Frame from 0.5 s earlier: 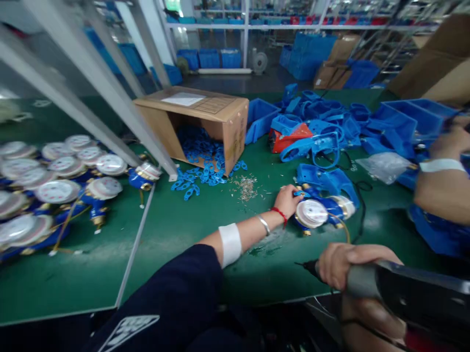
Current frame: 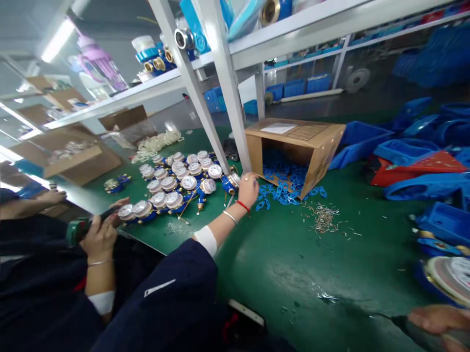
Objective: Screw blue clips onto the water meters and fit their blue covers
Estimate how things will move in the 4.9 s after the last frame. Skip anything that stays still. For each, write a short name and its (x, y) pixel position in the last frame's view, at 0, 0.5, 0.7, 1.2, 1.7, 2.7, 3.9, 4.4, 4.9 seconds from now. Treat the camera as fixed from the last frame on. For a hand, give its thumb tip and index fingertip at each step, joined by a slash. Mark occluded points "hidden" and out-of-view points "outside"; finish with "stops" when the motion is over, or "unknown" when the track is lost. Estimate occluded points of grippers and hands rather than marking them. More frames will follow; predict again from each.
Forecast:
black and grey electric screwdriver: hidden outside outside outside outside outside outside (463, 305) (426, 252)
blue water meter with white dial: (234, 181) (230, 180) (226, 194) (300, 278) (318, 280) stops
small blue oval clip: hidden hidden hidden hidden hidden (260, 196) (325, 248) stops
left hand: (267, 184)/(268, 180) (190, 201)/(190, 191) (234, 197)/(231, 185) (307, 310)/(305, 256) (283, 218)/(277, 205) (274, 206)/(275, 205) (313, 227)/(313, 230) (329, 238)/(332, 244) (326, 233)/(326, 242)

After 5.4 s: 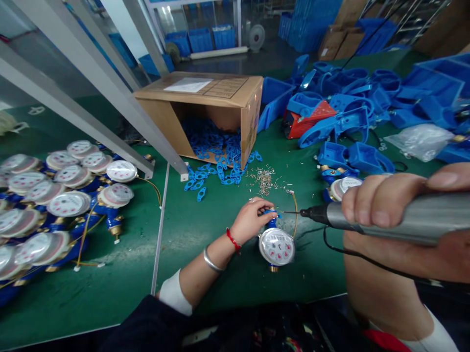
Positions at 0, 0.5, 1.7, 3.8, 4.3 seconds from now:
black and grey electric screwdriver: (411, 217) (394, 202) (335, 188) (401, 201) (412, 202)
blue water meter with white dial: (276, 246) (277, 245) (276, 244) (282, 256) (282, 256)
small blue oval clip: (270, 213) (272, 214) (271, 215) (275, 223) (275, 223)
left hand: (276, 214)/(276, 209) (275, 220)/(276, 212) (273, 220)/(277, 213) (263, 198)/(263, 194) (258, 198)/(259, 199)
right hand: outside/(450, 194) (385, 215)/(384, 183) (312, 202)/(312, 179) (459, 218)/(426, 172) (395, 212)/(393, 177)

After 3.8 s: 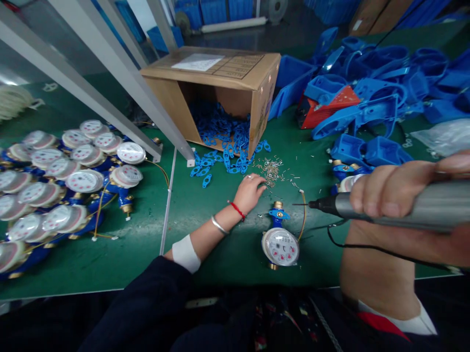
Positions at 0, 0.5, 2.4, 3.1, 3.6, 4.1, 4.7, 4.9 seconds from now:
black and grey electric screwdriver: (426, 206) (440, 210) (327, 204) (318, 201) (311, 199) (310, 191) (368, 214) (356, 197)
blue water meter with white dial: (281, 246) (281, 246) (272, 235) (267, 236) (267, 237) (273, 236) stops
left hand: (268, 189)/(269, 185) (263, 189)/(264, 190) (306, 273)/(305, 258) (304, 268)/(302, 260) (305, 271)/(304, 265) (307, 272)/(305, 267) (306, 268)/(306, 258) (306, 267)/(307, 255)
right hand: outside/(466, 176) (417, 219)/(423, 179) (304, 229)/(300, 197) unknown

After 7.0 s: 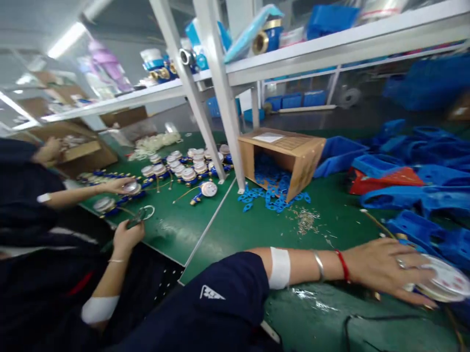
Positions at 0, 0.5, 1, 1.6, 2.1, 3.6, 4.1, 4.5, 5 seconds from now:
black and grey electric screwdriver: hidden hidden outside outside (418, 339) (432, 331) (408, 295) (390, 269) (371, 240)
blue water meter with white dial: (441, 279) (384, 267) stops
blue water meter with white dial: (209, 189) (207, 189) (237, 224) (306, 303) (304, 289) stops
small blue oval clip: hidden hidden hidden hidden (243, 197) (303, 249) (303, 249) (303, 251) (303, 254)
left hand: (410, 302)/(374, 280) (249, 201)/(249, 188) unknown

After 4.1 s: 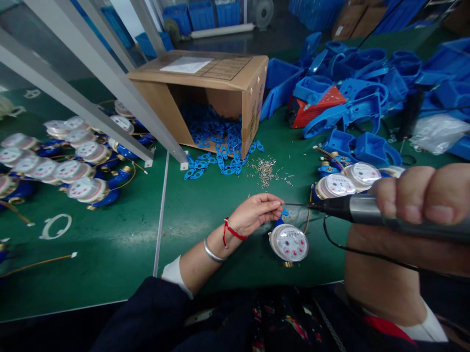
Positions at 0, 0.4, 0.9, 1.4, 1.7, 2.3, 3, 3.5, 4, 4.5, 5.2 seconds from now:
black and grey electric screwdriver: (426, 239) (419, 223) (407, 199) (371, 191) (359, 189) (356, 188) (451, 196) (428, 205) (393, 196) (368, 190) (336, 184)
left hand: (282, 205)/(282, 204) (284, 205)/(289, 209) (283, 215)/(284, 208) (283, 215)/(283, 207) (283, 215)/(284, 207) (284, 216)/(283, 209) (259, 186)/(260, 188) (278, 204)/(279, 202) (279, 206)/(279, 212) (272, 206)/(274, 211) (272, 208)/(275, 213)

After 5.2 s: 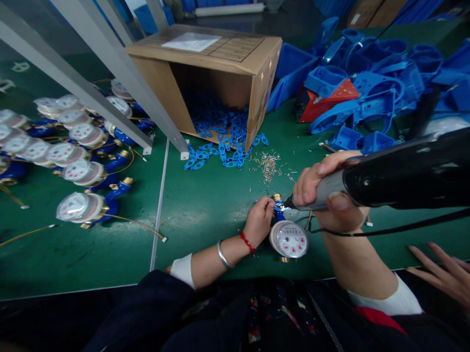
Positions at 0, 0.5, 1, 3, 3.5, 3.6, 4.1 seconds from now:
black and grey electric screwdriver: (356, 184) (351, 173) (347, 163) hidden hidden (377, 278) (402, 276)
blue water meter with white dial: (289, 240) (288, 239) (288, 239) (330, 201) stops
blue water meter with white dial: (79, 207) (79, 207) (79, 207) (155, 238) (298, 268) (292, 272) (292, 262)
small blue oval clip: (280, 206) (279, 207) (281, 206) (324, 179) stops
left hand: (274, 203)/(277, 209) (274, 203)/(276, 210) (274, 203)/(276, 206) (176, 225)/(168, 209) (315, 272)/(285, 219) (293, 242)/(270, 205) (206, 178)/(207, 177)

